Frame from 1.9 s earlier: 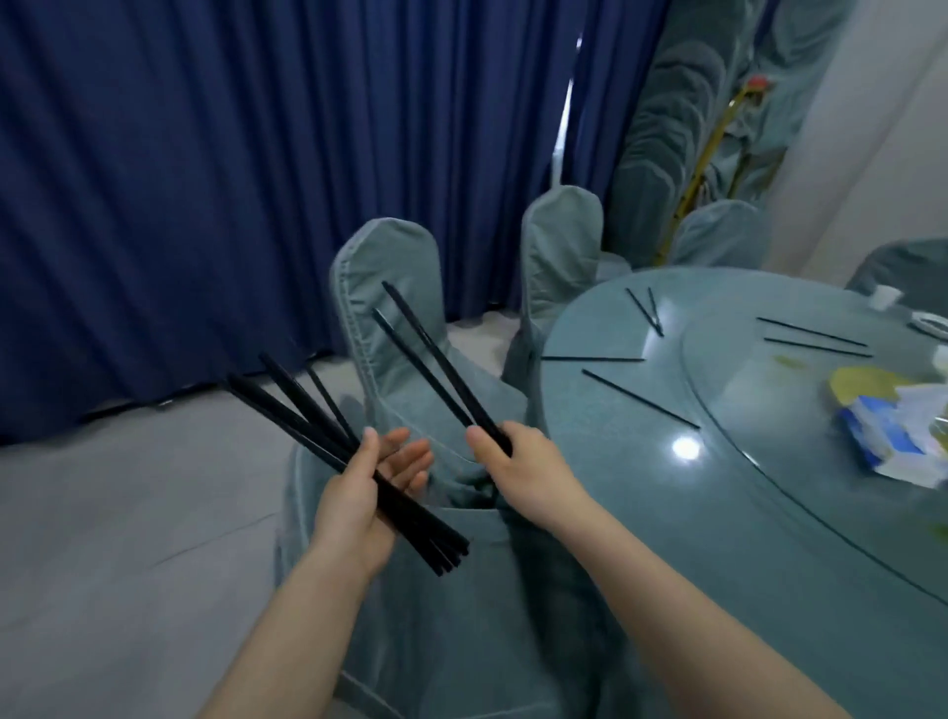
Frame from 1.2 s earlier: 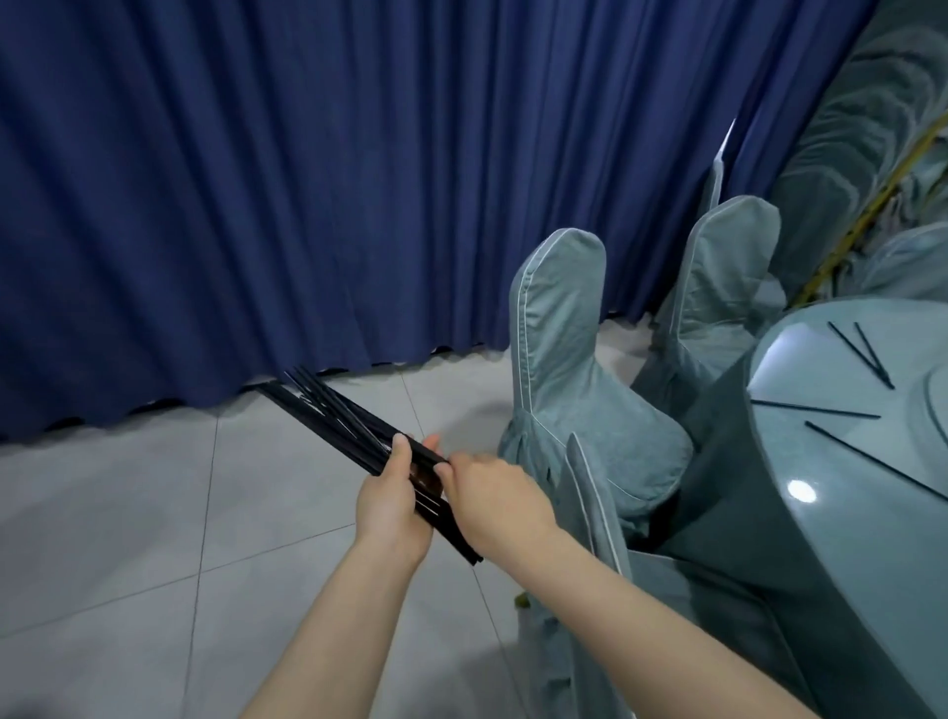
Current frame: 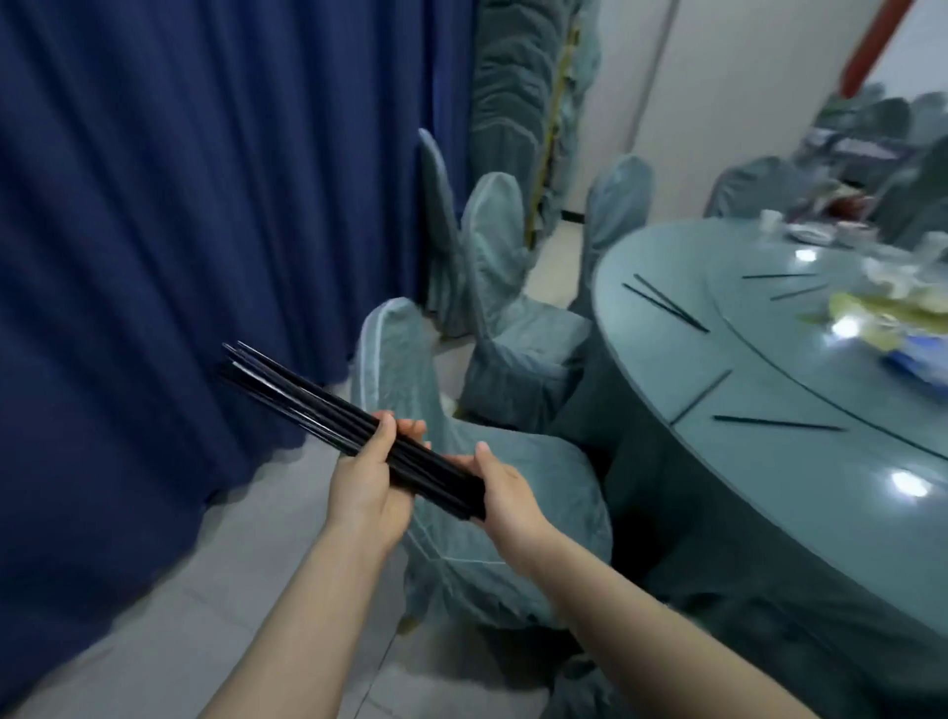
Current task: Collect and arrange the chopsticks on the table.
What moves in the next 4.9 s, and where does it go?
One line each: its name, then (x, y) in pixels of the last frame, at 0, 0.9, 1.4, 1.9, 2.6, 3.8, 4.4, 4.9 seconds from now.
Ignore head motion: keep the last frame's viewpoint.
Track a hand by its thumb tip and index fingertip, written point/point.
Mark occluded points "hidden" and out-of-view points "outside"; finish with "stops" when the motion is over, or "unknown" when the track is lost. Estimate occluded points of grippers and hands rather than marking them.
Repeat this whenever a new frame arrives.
bundle of black chopsticks: (358, 433) (563, 321) (598, 320) (606, 327) (595, 330) (597, 303) (581, 289) (579, 290)
black chopstick: (778, 422) (778, 422) (778, 422) (775, 425) (699, 400) (675, 318) hidden hidden
black chopstick: (701, 397) (701, 397) (701, 397) (701, 397) (695, 401) (671, 321) hidden hidden
left hand: (395, 419)/(393, 420) (585, 322)/(588, 319) (618, 323)/(624, 321) (621, 331)/(628, 328) (609, 331)/(616, 328) (610, 302)/(615, 299) (591, 287)/(597, 284) (592, 289)/(596, 284)
right hand: (477, 445)/(436, 463) (675, 355)/(632, 351) (722, 380)/(701, 377) (764, 418)/(774, 437) (687, 405)/(702, 412) (697, 347)/(694, 346) (684, 316)/(686, 318) (668, 319)/(674, 325)

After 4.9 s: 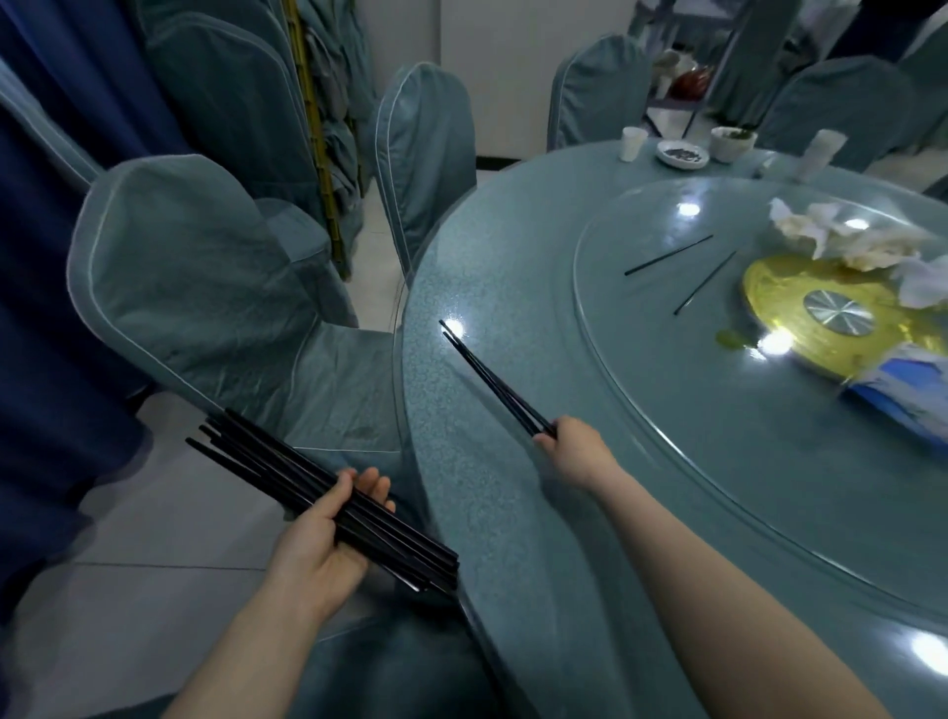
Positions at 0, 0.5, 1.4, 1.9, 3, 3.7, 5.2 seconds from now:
bundle of black chopsticks: (326, 501) outside outside hidden outside (122, 83) (379, 74)
pair of black chopsticks: (504, 390) (133, 672) hidden hidden hidden hidden hidden
left hand: (362, 473)/(365, 470) outside unknown
right hand: (537, 434)/(548, 444) outside unknown

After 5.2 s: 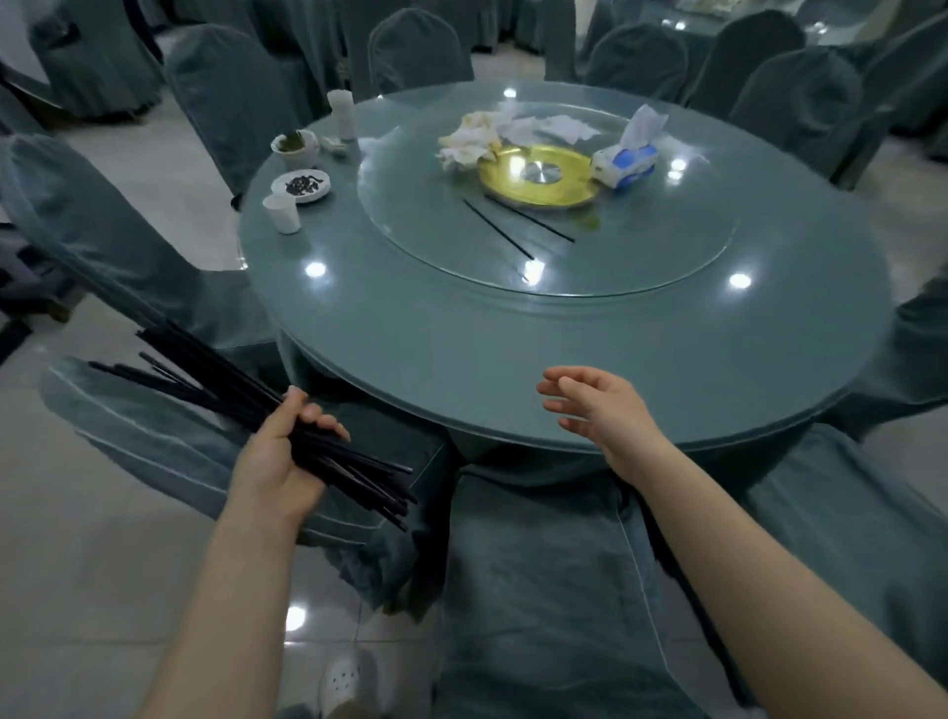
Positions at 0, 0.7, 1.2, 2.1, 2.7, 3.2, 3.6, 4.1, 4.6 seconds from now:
bundle of black chopsticks: (264, 421) (178, 267) (193, 207) (333, 192) (332, 195) (248, 196) (197, 171) (135, 183) outside
pair of black chopsticks: (515, 225) (515, 225) (515, 225) (512, 223) (462, 211) (301, 120) (177, 109) hidden hidden
left hand: (298, 384)/(298, 397) (214, 246)/(205, 254) (221, 181)/(230, 181) (346, 179)/(352, 176) (349, 181)/(352, 181) (271, 176)/(260, 169) (229, 150)/(217, 142) (197, 186)/(187, 180) (49, 158)/(28, 150)
right hand: (561, 381)/(545, 376) (417, 307)/(409, 297) (441, 267)/(445, 257) (520, 232)/(539, 220) (493, 226)/(492, 230) (343, 168)/(334, 165) (244, 148)/(228, 141) (172, 222)/(203, 218) (54, 195)/(71, 188)

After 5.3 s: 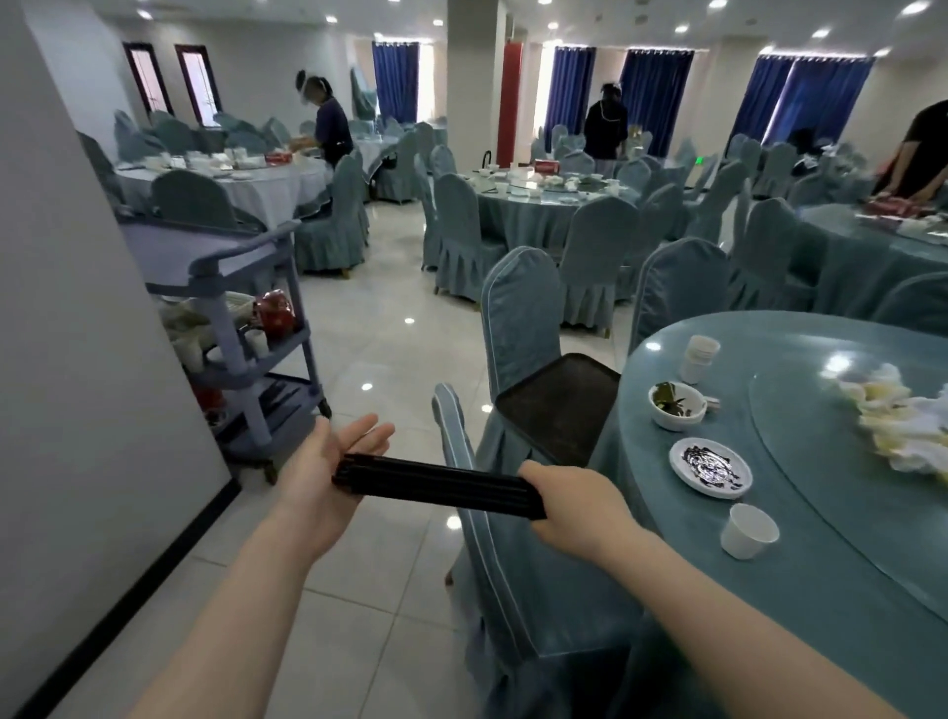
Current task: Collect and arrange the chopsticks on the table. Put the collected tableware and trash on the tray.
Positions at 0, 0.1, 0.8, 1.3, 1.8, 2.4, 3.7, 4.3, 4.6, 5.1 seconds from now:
bundle of black chopsticks: (441, 486) (431, 465) (413, 337) (507, 315) (592, 320) (633, 324) (726, 382) stops
left hand: (328, 414)/(382, 420) (340, 403)/(380, 410) (342, 280)/(368, 291) (430, 242)/(444, 247) (515, 243)/(524, 248) (582, 250)/(590, 253) (637, 296)/(646, 300) (608, 283)/(616, 285) (569, 290)/(577, 293) (516, 357)/(522, 363)
right hand: (538, 510)/(533, 497) (520, 482)/(515, 471) (451, 344)/(448, 337) (504, 329)/(505, 324) (567, 338)/(570, 335) (597, 343)/(601, 335) (706, 388)/(730, 393) (696, 363)/(699, 354) (612, 349)/(613, 339) (540, 397)/(542, 395)

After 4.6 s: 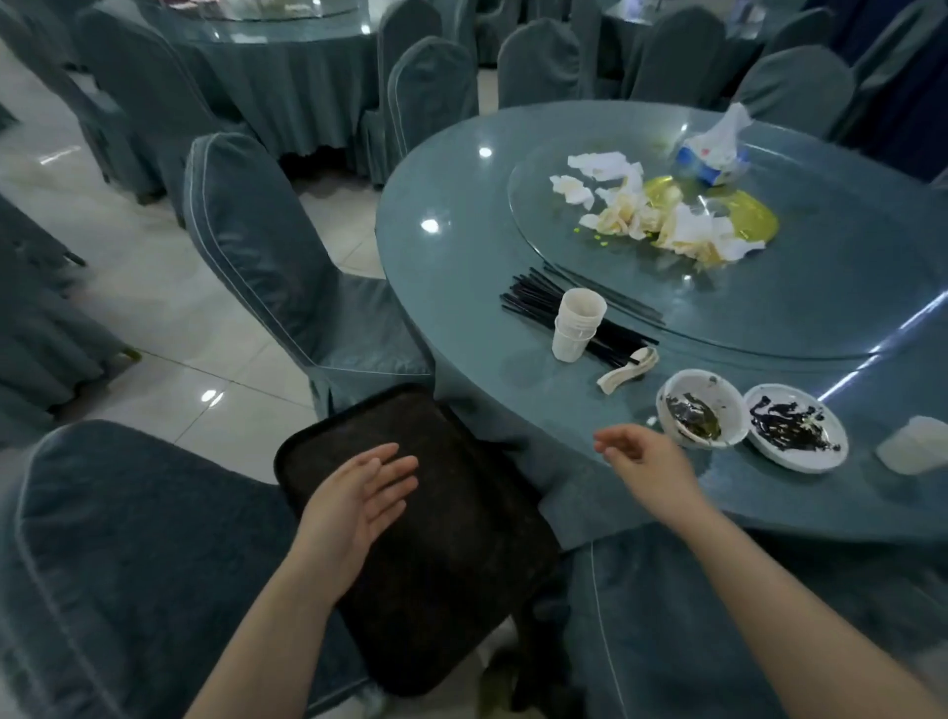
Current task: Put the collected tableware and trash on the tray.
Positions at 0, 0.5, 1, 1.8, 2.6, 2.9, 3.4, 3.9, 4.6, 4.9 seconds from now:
dark brown tray: (422, 534) (422, 534) (409, 521) (416, 513) (236, 357) (263, 279) (371, 232) (407, 201) (417, 206) (418, 211)
left hand: (376, 462)/(398, 447) (408, 650)/(424, 636) (416, 686)/(417, 687) (375, 628)/(353, 590) (35, 512)/(15, 438) (43, 393)/(26, 322) (270, 236)/(272, 220) (311, 211)/(314, 199) (316, 210)/(323, 216) (321, 225)/(327, 237)
right hand: (605, 453)/(590, 441) (536, 615)/(525, 606) (565, 620)/(551, 613) (556, 537)/(543, 548) (439, 447)/(426, 449) (457, 384)/(448, 381) (499, 276)/(495, 275) (504, 225)/(503, 223) (480, 258)/(483, 260) (481, 272)/(481, 272)

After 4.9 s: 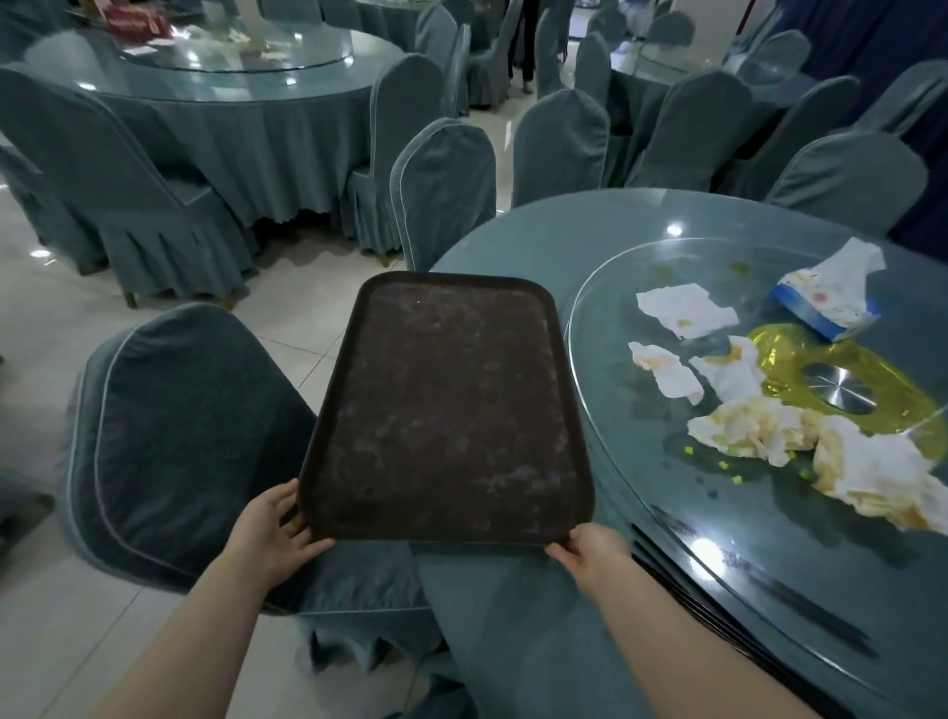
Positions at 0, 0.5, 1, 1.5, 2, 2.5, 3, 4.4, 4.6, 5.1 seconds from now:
stack of white cups: outside outside outside outside outside (686, 618) (491, 468) (560, 406) stops
white bowls with leftover greens: outside outside outside outside outside outside (599, 494) (558, 486) stops
left hand: (304, 484)/(313, 486) (371, 566)/(375, 554) (650, 695)/(649, 647) outside outside (713, 675)/(698, 606) (514, 508)/(495, 462) (604, 430)/(604, 414) (715, 528)/(730, 519) outside
right hand: (560, 541)/(558, 534) (592, 537)/(577, 536) (917, 683)/(908, 671) outside outside outside (622, 519)/(617, 507) (767, 587)/(753, 581) outside outside

